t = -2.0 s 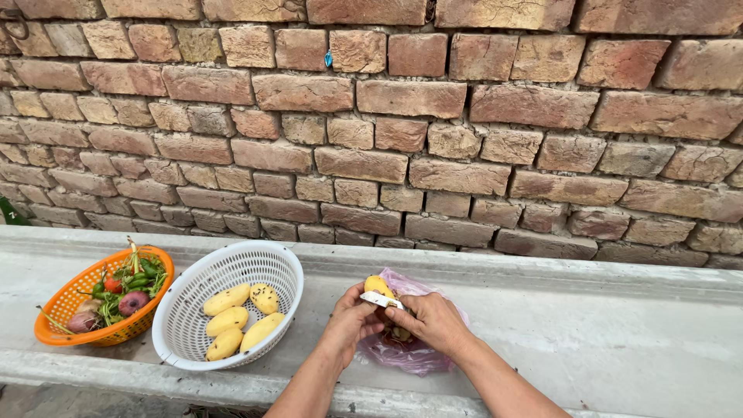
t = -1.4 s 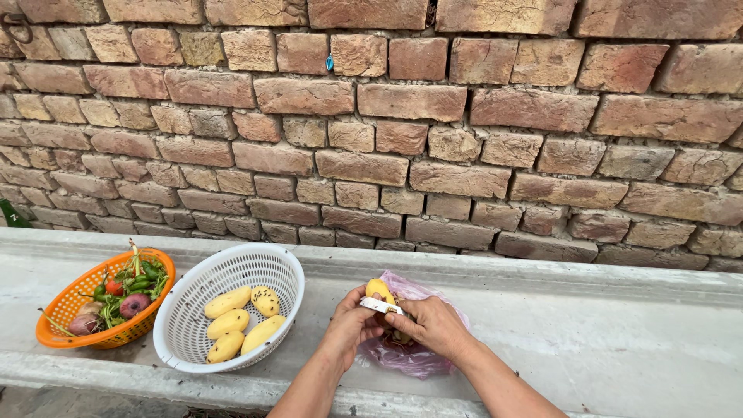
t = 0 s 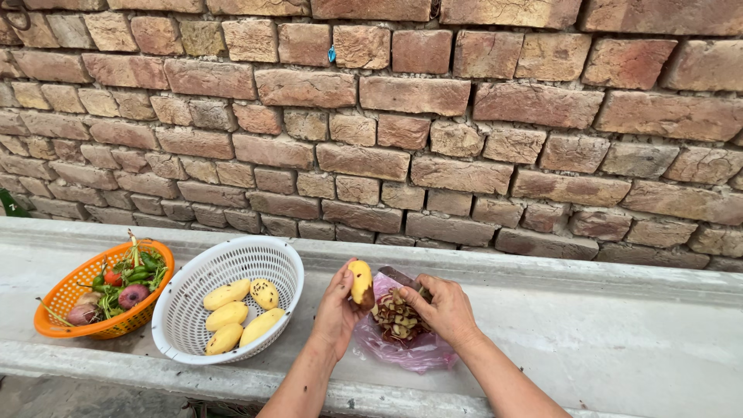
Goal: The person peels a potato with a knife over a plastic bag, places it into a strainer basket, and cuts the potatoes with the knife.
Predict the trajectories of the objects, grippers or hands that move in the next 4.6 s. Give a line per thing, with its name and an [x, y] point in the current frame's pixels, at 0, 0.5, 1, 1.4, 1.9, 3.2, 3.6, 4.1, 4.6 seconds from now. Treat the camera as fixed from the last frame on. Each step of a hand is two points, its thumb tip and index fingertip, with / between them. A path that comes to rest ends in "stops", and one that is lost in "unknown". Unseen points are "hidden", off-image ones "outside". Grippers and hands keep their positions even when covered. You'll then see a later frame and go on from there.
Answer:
small kitchen knife: [406, 281] [404, 274] [407, 279] [388, 273] [383, 277] [378, 288] stops
left hand: [346, 272]/[355, 259] [342, 258]/[355, 251] [347, 259]/[352, 257] [348, 263]/[355, 262] [357, 262]/[372, 259] [358, 262]/[366, 263] stops
right hand: [402, 291]/[414, 292] [411, 280]/[414, 285] [393, 301]/[411, 293] [373, 314]/[395, 276] [365, 317]/[390, 279] [364, 312]/[396, 301] [364, 317]/[392, 286] [362, 315]/[391, 292] [361, 313]/[389, 293]

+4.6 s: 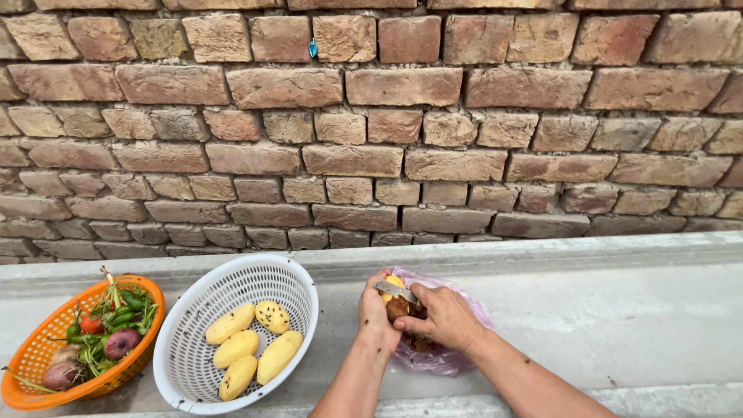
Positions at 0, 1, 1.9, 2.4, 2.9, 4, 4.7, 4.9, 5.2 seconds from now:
partly peeled potato: [396, 300] [394, 298] [393, 296] [391, 297] [390, 297] [380, 292] stops
small kitchen knife: [402, 293] [400, 299] [400, 304] [399, 309] [402, 312] [415, 285] [428, 281] stops
left hand: [380, 272]/[389, 274] [380, 272]/[387, 273] [377, 272]/[384, 271] [375, 272]/[383, 272] [374, 274]/[385, 276] [360, 267]/[373, 268] [365, 268]/[374, 266] stops
right hand: [394, 324]/[415, 299] [396, 325]/[411, 307] [399, 322]/[418, 317] [398, 321]/[418, 318] [403, 323]/[414, 314] [425, 282]/[431, 287] [418, 292]/[438, 288] [425, 280]/[438, 284] [423, 283]/[436, 280]

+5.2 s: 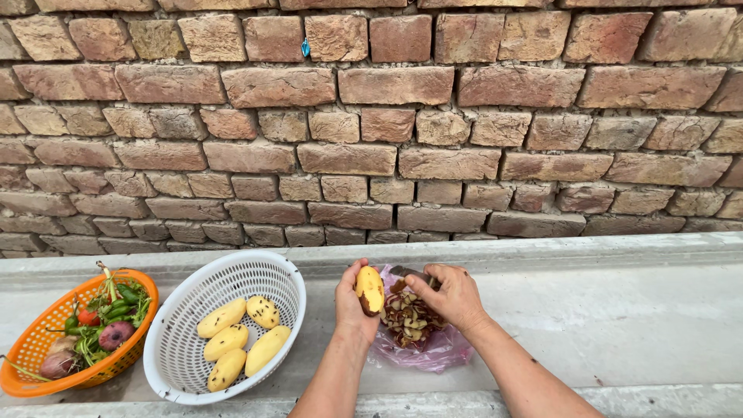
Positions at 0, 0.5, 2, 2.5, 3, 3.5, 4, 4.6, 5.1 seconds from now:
partly peeled potato: [370, 290] [377, 295] [379, 288] [386, 268] [389, 268] [391, 269] stops
small kitchen knife: [416, 275] [400, 282] [389, 297] [410, 267] [412, 262] [412, 262] [406, 265] [405, 273] [418, 281]
left hand: [355, 264]/[364, 263] [365, 266]/[375, 265] [357, 266]/[372, 265] [380, 263]/[373, 247] [392, 266]/[375, 252] [399, 270]/[376, 259] [397, 271]/[375, 264] [403, 276]/[375, 269] [400, 273]/[379, 262]
right hand: [409, 281]/[424, 278] [387, 320]/[406, 286] [387, 309]/[402, 307] [401, 288]/[415, 281] [408, 278]/[425, 286] [404, 284]/[428, 283] [406, 281]/[428, 286] [408, 285]/[430, 299] [421, 270]/[433, 299]

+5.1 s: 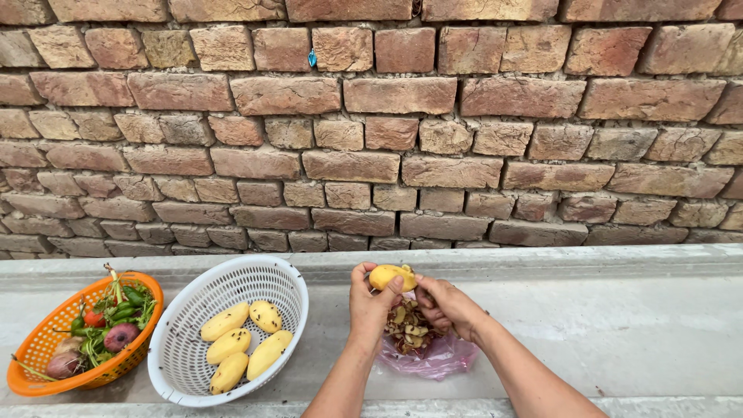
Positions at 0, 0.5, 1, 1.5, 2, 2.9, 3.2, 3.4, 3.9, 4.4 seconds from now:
small kitchen knife: [417, 286] [417, 268] [418, 267] [415, 270] [411, 270] [419, 263] [418, 264] [413, 268] [411, 268] [407, 266]
left hand: [399, 277]/[378, 267] [371, 270]/[376, 261] [384, 273]/[390, 264] [389, 272]/[392, 265] [389, 273]/[392, 265] [406, 283]/[391, 269] [406, 285]/[392, 273] [406, 285]/[392, 274] [409, 282]/[394, 283] [382, 272]/[385, 279]
right hand: [420, 275]/[431, 304] [420, 273]/[428, 299] [410, 283]/[415, 289] [411, 284]/[416, 288] [412, 282]/[418, 291] [414, 280]/[424, 281] [414, 280]/[430, 286] [414, 279]/[423, 280] [416, 277]/[424, 278] [414, 277]/[416, 280]

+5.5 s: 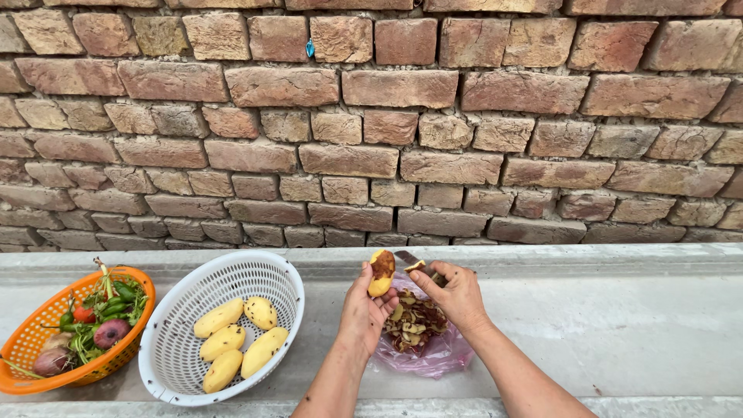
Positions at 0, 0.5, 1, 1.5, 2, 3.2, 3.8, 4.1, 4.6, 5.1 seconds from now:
partly peeled potato: [382, 273] [385, 272] [394, 273] [402, 261] [393, 264] [397, 276] stops
small kitchen knife: [417, 262] [418, 262] [421, 256] [434, 250] [415, 255] [409, 261] [409, 266] stops
left hand: [363, 264]/[383, 271] [367, 262]/[388, 270] [398, 274]/[389, 262] [392, 263]/[385, 249] [375, 234]/[387, 226] [383, 247]/[400, 249] [383, 253]/[399, 253] [384, 255]/[395, 253] stops
right hand: [412, 275]/[423, 278] [420, 266]/[426, 275] [413, 270]/[418, 276] [426, 256]/[417, 262] [411, 263]/[405, 276] [391, 302]/[415, 272] [388, 300]/[419, 277] [389, 299]/[418, 281] [389, 299]/[418, 288] [389, 298]/[417, 291]

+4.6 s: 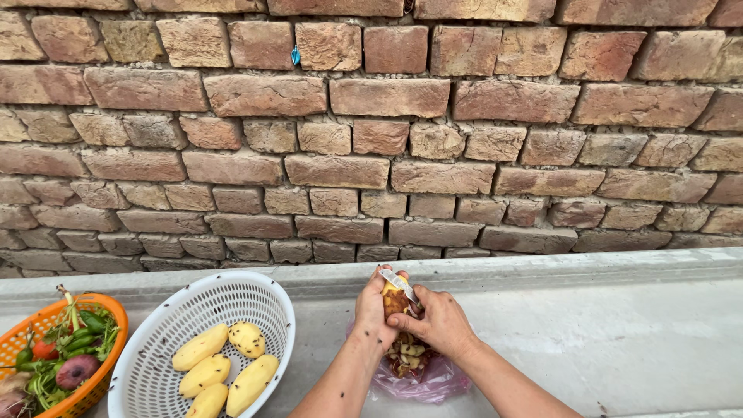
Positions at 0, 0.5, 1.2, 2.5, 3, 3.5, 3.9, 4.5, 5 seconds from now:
partly peeled potato: [395, 297] [394, 298] [394, 297] [386, 290] [391, 293] [391, 292] [393, 291] [375, 284] [376, 286]
small kitchen knife: [403, 286] [402, 287] [400, 289] [405, 287] [409, 278] [399, 286] [397, 290] [387, 302] [402, 283]
left hand: [378, 272]/[389, 267] [377, 272]/[386, 268] [380, 274]/[383, 268] [365, 261]/[378, 257] [370, 260]/[387, 258] [369, 258]/[385, 256] [379, 259]/[386, 259] [351, 253]/[361, 254] [352, 256]/[365, 251]
right hand: [387, 322]/[417, 307] [388, 321]/[415, 311] [386, 319]/[413, 313] [410, 292]/[409, 283] [396, 307]/[416, 294] [395, 305]/[410, 299] [400, 297]/[413, 311] [396, 312]/[406, 319] [412, 283]/[412, 292]

